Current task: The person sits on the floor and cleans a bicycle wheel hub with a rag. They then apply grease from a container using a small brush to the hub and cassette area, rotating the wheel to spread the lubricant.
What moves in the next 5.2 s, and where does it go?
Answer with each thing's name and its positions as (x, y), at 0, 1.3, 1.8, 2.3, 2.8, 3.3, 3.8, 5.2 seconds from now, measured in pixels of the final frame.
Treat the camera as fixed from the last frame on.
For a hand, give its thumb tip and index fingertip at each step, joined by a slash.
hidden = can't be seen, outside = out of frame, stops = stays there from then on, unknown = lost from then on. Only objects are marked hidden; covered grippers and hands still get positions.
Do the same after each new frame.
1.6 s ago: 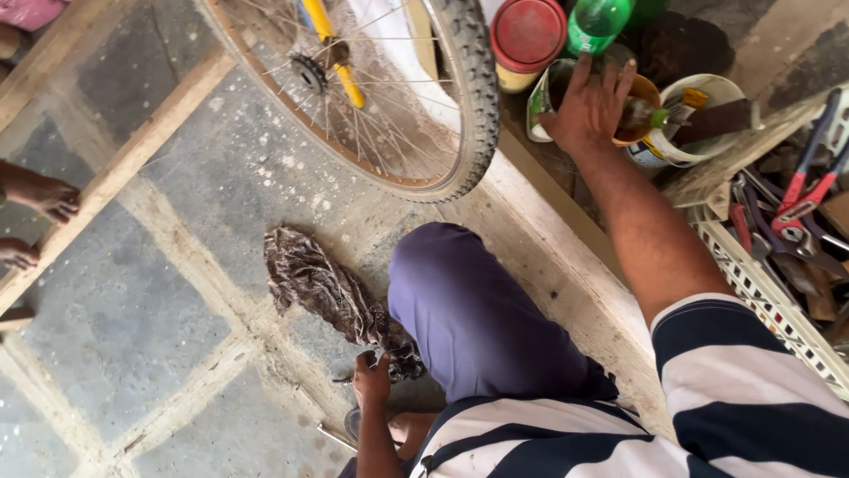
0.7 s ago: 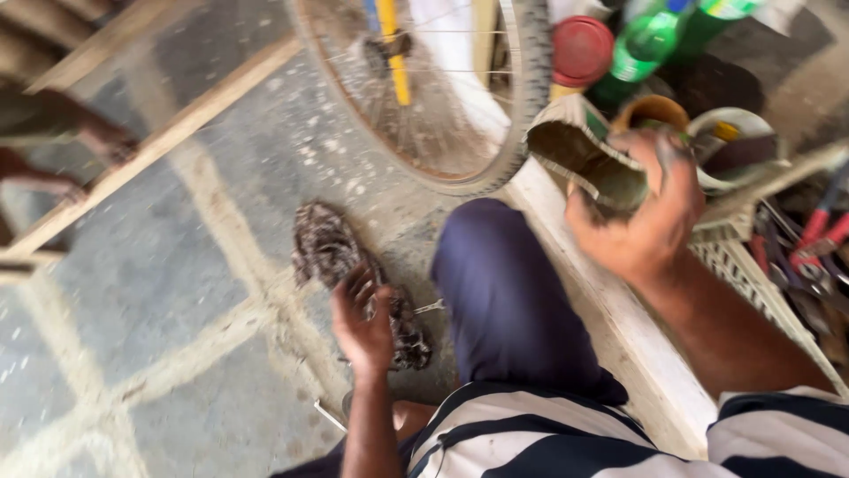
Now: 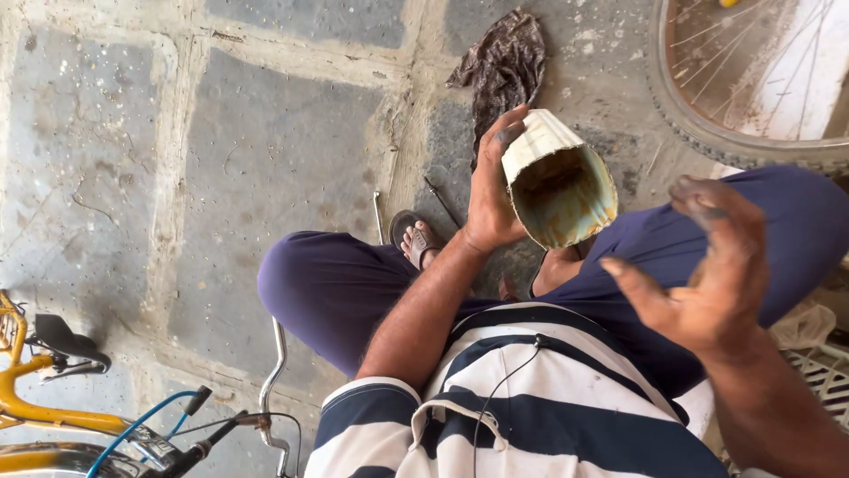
white and green grease container: (557, 179) (543, 170) (546, 159) (551, 151) (705, 139) outside hidden outside
bicycle wheel with knobby tire: (756, 53) (756, 53) (756, 53) (756, 53) (756, 53) (756, 53) outside outside
left hand: (570, 211)/(521, 126) (518, 204)/(501, 154) (516, 200)/(499, 144) (559, 175)/(506, 108) (682, 181)/(701, 64) (760, 154)/(803, 27) outside outside
right hand: (609, 259)/(703, 194) (512, 254)/(509, 214) (503, 251)/(499, 193) (637, 215)/(656, 130) (725, 177)/outside outside (840, 167)/outside (554, 79)/(563, 43)

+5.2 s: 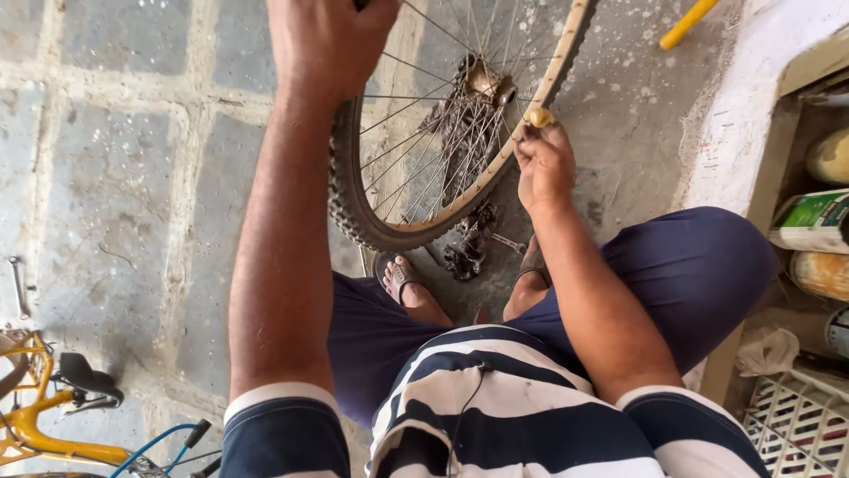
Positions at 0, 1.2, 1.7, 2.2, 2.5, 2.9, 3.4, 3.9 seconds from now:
bicycle wheel with knobby tire: (471, 86) hidden hidden hidden (455, 98) (459, 96) (467, 98) (476, 100)
right hand: (527, 143)/(534, 114) (495, 157)/(507, 115) (485, 160)/(530, 113) (494, 156)/(544, 103) (487, 155)/(529, 110) (493, 160)/(537, 106) (516, 155)/(520, 106) (542, 146)/(601, 91)

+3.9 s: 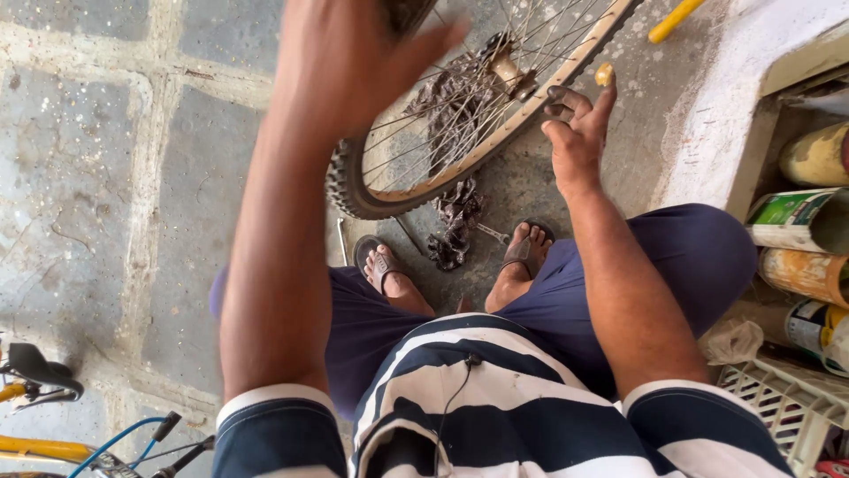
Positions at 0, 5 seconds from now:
right hand: (548, 125)/(610, 69) (524, 127)/(588, 67)

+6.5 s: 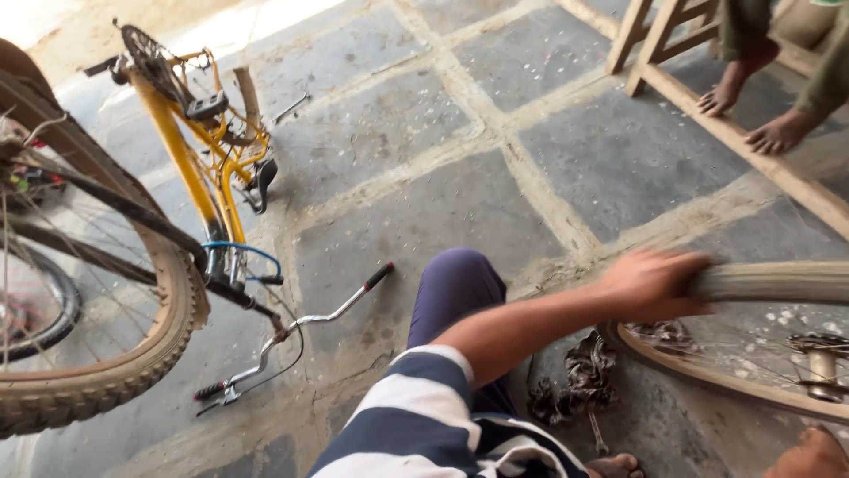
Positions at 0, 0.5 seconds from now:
bicycle wheel with knobby tire: (789, 339) outside
left hand: (706, 305)/(708, 259) (726, 334)/(747, 286)

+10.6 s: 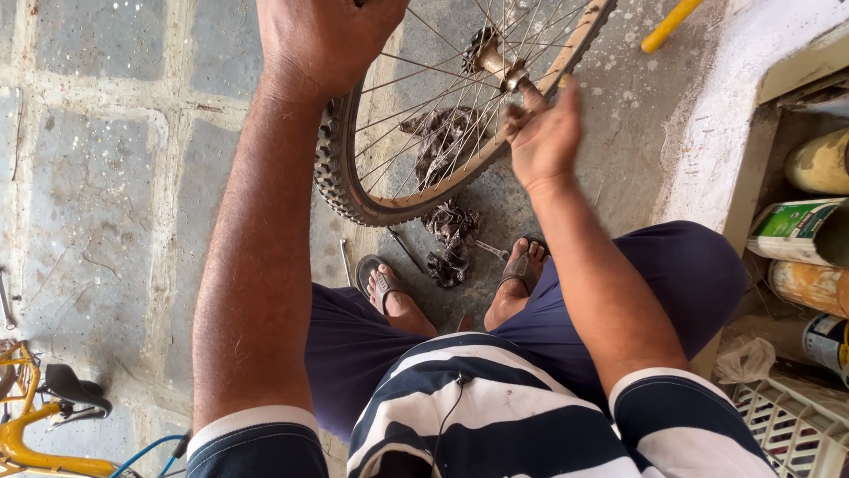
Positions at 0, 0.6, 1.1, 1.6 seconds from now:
right hand: (569, 82)/(566, 75) (502, 140)/(508, 78) (558, 87)/(565, 63) (496, 142)/(554, 75)

